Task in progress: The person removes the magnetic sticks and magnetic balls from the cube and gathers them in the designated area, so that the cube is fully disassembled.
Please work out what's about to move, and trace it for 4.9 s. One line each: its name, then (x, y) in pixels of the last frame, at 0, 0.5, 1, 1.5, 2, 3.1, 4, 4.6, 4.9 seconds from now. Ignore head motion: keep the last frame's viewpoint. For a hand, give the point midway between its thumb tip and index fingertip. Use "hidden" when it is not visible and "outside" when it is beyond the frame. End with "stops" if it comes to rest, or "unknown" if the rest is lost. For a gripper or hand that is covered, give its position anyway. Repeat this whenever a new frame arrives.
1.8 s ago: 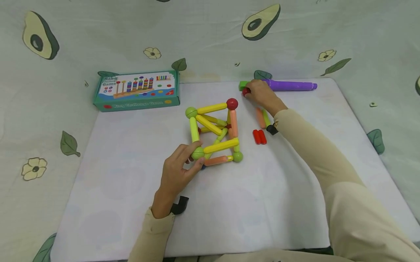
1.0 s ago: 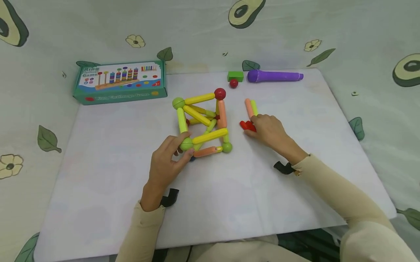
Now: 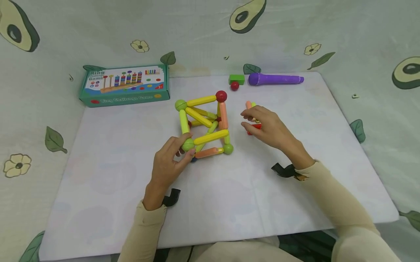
long yellow magnetic stick: (211, 137) (211, 137) (200, 142) (215, 126) (256, 109) (261, 113) stops
long peach magnetic stick: (207, 153) (207, 153) (207, 153) (207, 153) (207, 153) (207, 153) (207, 153) (198, 156) (211, 143)
right hand: (244, 122) (210, 135) (195, 145) (213, 128) (253, 97) (263, 102) (215, 146) (198, 158) (201, 157)

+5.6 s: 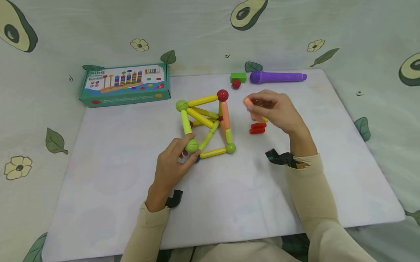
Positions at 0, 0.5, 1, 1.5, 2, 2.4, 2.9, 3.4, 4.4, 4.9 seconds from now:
long peach magnetic stick: (251, 107) (272, 102) (269, 111) stops
long yellow magnetic stick: (200, 118) (200, 118) (200, 118) (200, 118) (200, 118) (198, 116) (197, 116) (220, 109) (274, 107) (271, 108)
right hand: (249, 104) (273, 92) (271, 104) (279, 90) (248, 100) (200, 116) (190, 112) (221, 111) (277, 103) (273, 105)

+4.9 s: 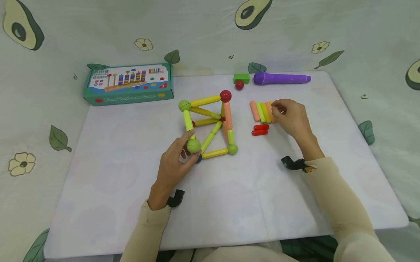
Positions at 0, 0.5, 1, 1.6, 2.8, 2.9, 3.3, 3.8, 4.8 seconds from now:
green magnetic ball: (194, 146) (194, 146) (191, 146) (196, 147) (243, 133) (249, 130) (267, 124) (281, 120) (256, 90)
right hand: (276, 106) (217, 145) (187, 147) (193, 147) (244, 134) (250, 131) (269, 124) (283, 120) (258, 89)

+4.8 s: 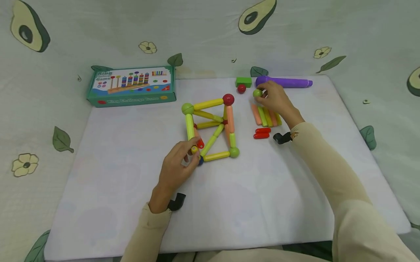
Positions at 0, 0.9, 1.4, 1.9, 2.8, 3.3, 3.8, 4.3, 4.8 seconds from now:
long yellow magnetic stick: (195, 151) (194, 148) (193, 149) (194, 150) (197, 153) (200, 154) (204, 155) (250, 130) (289, 111)
left hand: (198, 147) (198, 146) (198, 146) (199, 145) (192, 157) (198, 160) stops
right hand: (260, 93) (254, 87) (250, 104) (206, 159) (199, 159) (199, 160) (201, 163) (245, 137) (290, 116)

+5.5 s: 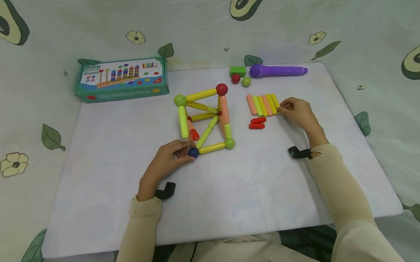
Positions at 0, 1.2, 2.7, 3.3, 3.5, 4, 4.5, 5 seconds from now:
long lime green magnetic stick: (184, 122) (184, 122) (182, 122) (193, 115) (220, 108) (273, 98) (287, 101) (282, 104)
left hand: (194, 154) (180, 96) stops
right hand: (284, 106) (203, 122) (180, 114) (191, 105) (221, 99) (277, 90) (288, 92) (285, 96)

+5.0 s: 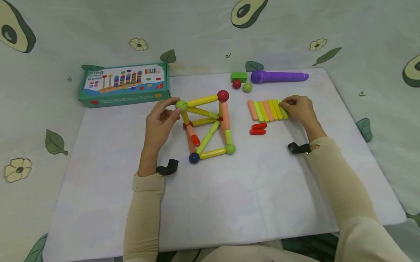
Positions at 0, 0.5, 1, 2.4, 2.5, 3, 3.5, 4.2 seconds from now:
short red magnetic stick: (196, 140) (196, 140) (196, 140) (201, 142) (209, 136) (251, 127) (257, 127) (258, 126)
left hand: (179, 103) (165, 115) (187, 132) (193, 135) (193, 135) (193, 135) (194, 135) (175, 118)
right hand: (285, 101) (286, 105) (254, 120) (198, 143) (209, 136) (253, 130) (261, 138) (226, 147)

